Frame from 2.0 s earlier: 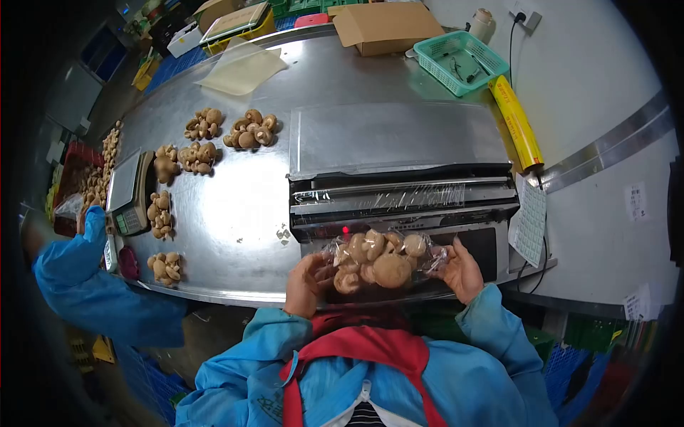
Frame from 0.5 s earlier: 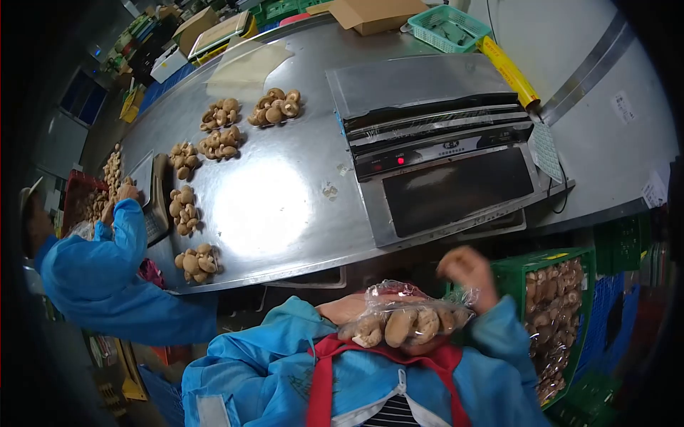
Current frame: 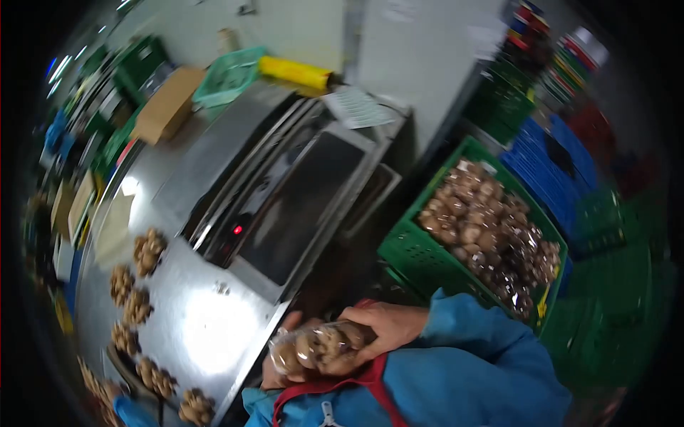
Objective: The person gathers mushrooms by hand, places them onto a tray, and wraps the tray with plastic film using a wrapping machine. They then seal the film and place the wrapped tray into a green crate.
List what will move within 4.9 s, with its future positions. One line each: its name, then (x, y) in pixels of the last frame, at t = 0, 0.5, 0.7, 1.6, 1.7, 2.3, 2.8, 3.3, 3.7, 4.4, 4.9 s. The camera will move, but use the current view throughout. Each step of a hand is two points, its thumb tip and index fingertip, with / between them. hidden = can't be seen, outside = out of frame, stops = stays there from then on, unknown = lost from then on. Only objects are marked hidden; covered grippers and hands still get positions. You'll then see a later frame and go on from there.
clear tray of mushrooms: (318, 349) (506, 257) (508, 269) hidden hidden hidden hidden hidden hidden hidden hidden
clear tray of mushrooms: hidden hidden hidden hidden hidden (149, 351) (153, 343) (138, 320) (161, 191) (204, 160) (204, 160)
clear plastic wrapping film: hidden hidden hidden hidden hidden hidden hidden hidden hidden (236, 191) (224, 169)
left hand: (282, 335)/(308, 326) (501, 233)/(502, 214) (488, 253)/(503, 231) (437, 271)/(435, 251) (295, 320)/(289, 310) (196, 367)/(191, 360) (156, 363)/(160, 367) (128, 341)/(133, 334) (131, 215)/(138, 211) (183, 237)/(189, 217) (159, 218)/(163, 218)
right hand: (358, 361)/(343, 326) (531, 264)/(526, 251) (529, 263)/(525, 260) (525, 232)/(529, 219) (449, 248)/(443, 237) (171, 306)/(176, 307) (152, 310)/(157, 306) (140, 291)/(146, 281) (171, 156)/(177, 157) (275, 123)/(258, 130) (269, 92)/(271, 95)

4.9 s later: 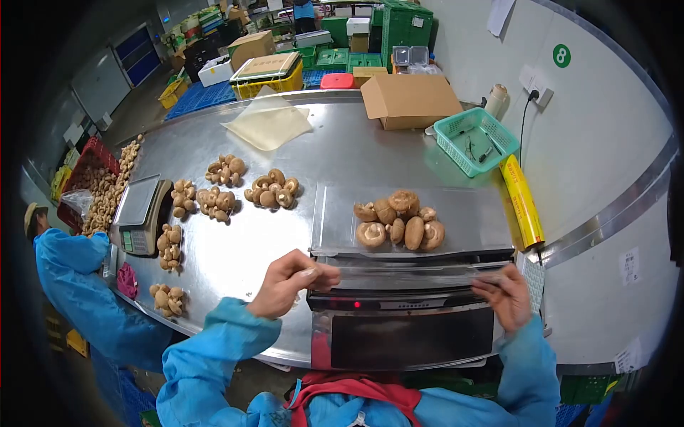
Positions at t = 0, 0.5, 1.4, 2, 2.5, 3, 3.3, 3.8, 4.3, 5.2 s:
clear tray of mushrooms: (399, 222) (399, 222) (408, 291) (390, 339) (376, 372) (331, 417) outside outside outside outside
clear plastic wrapping film: (406, 278) (401, 190) (407, 277) (396, 313) (385, 347) (406, 280) stops
left hand: (311, 267)/(315, 270) (342, 182)/(370, 170) (350, 273)/(361, 283) (336, 328)/(340, 331) (335, 336)/(328, 335) (316, 386)/(322, 384) outside outside outside outside
right hand: (506, 273)/(505, 275) (454, 189)/(438, 173) (454, 261)/(445, 273) (443, 329)/(437, 339) (438, 381)/(428, 385) (344, 426)/(343, 424) (351, 418)/(351, 412) outside outside outside

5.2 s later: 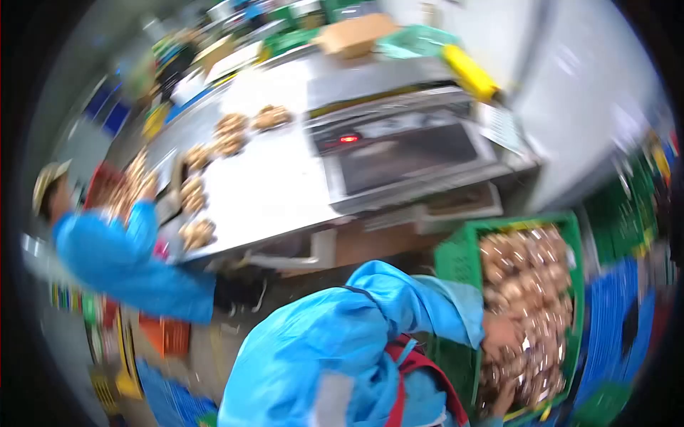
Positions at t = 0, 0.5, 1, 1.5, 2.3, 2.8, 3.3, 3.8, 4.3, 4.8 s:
clear tray of mushrooms: (197, 233) (197, 233) (201, 233) (234, 151) (355, 76) (355, 76) (355, 76) (354, 76) (375, 136) (368, 135)
clear plastic wrapping film: (376, 108) (376, 108) (376, 108) (376, 108) (376, 108) (363, 94) (344, 51) (355, 84) (370, 129) (371, 126)
left hand: (494, 359)/(511, 355) (209, 217)/(201, 210) (180, 228)/(189, 231) (201, 153)/(211, 155) (300, 111)/(307, 98) (324, 98)/(326, 97) (303, 51)/(315, 38) (325, 89)/(330, 79) (340, 144)/(350, 151) (337, 155)/(337, 157)
right hand: (511, 381)/(511, 377) (344, 237)/(348, 231) (203, 227)/(215, 216) (248, 143)/(258, 129) (424, 83)/(411, 74) (404, 74)/(404, 74) (387, 34)/(369, 28) (384, 79)/(375, 68) (408, 125)/(403, 136) (420, 130)/(417, 141)

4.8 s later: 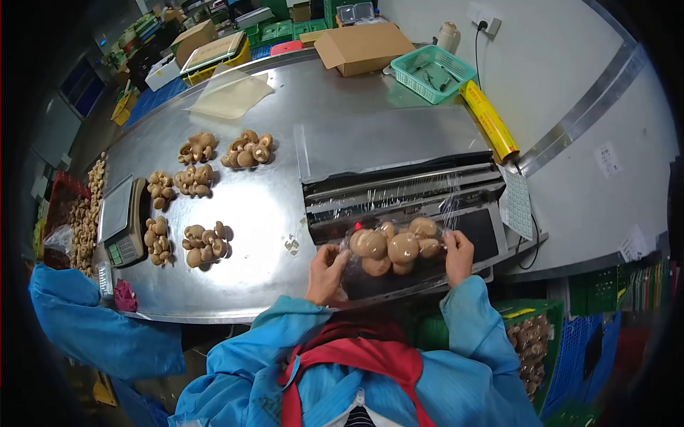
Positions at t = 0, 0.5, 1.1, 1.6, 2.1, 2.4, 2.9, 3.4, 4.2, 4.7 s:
clear tray of mushrooms: (394, 247) (393, 255) (395, 288) (404, 378) outside outside outside outside outside outside
clear plastic wrapping film: (393, 222) (394, 228) (401, 264) (427, 208) hidden hidden hidden hidden hidden hidden
left hand: (346, 253)/(344, 252) (348, 244)/(345, 250) (353, 245)/(348, 244) (376, 349)/(375, 350) outside/(380, 421) (390, 410)/(392, 397) outside outside outside outside

